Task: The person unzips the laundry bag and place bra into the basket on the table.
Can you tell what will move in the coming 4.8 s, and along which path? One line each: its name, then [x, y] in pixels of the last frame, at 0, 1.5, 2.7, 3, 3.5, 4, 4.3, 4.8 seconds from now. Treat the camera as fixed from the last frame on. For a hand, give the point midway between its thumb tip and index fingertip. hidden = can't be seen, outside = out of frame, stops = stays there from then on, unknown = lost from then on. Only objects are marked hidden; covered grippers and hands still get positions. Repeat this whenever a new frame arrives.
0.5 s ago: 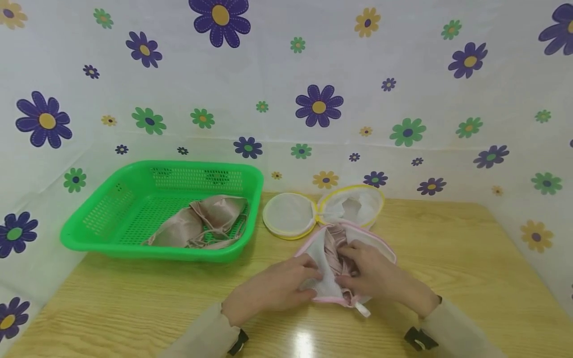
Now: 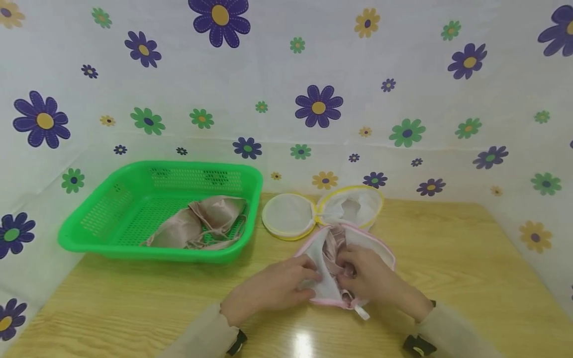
pink-trimmed white mesh laundry bag: [345, 265] [443, 247] [449, 234] stops
folded beige satin bra: [338, 257] [449, 242] [458, 219] [460, 212] [454, 196] [424, 193] [397, 192] [351, 195]
left hand: [306, 280] [201, 253] [185, 251] stops
right hand: [328, 269] [438, 248] [453, 217] [457, 213] [452, 203] [425, 201] [400, 200] [354, 201]

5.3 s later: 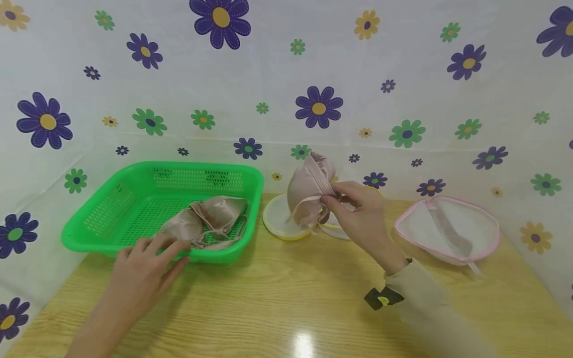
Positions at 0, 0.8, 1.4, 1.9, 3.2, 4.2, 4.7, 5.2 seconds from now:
folded beige satin bra: [311, 191] [262, 183] [235, 206] [215, 215] stops
right hand: [314, 194] [266, 183] [235, 197] [230, 207] [240, 227] [400, 236] [411, 249] [414, 244]

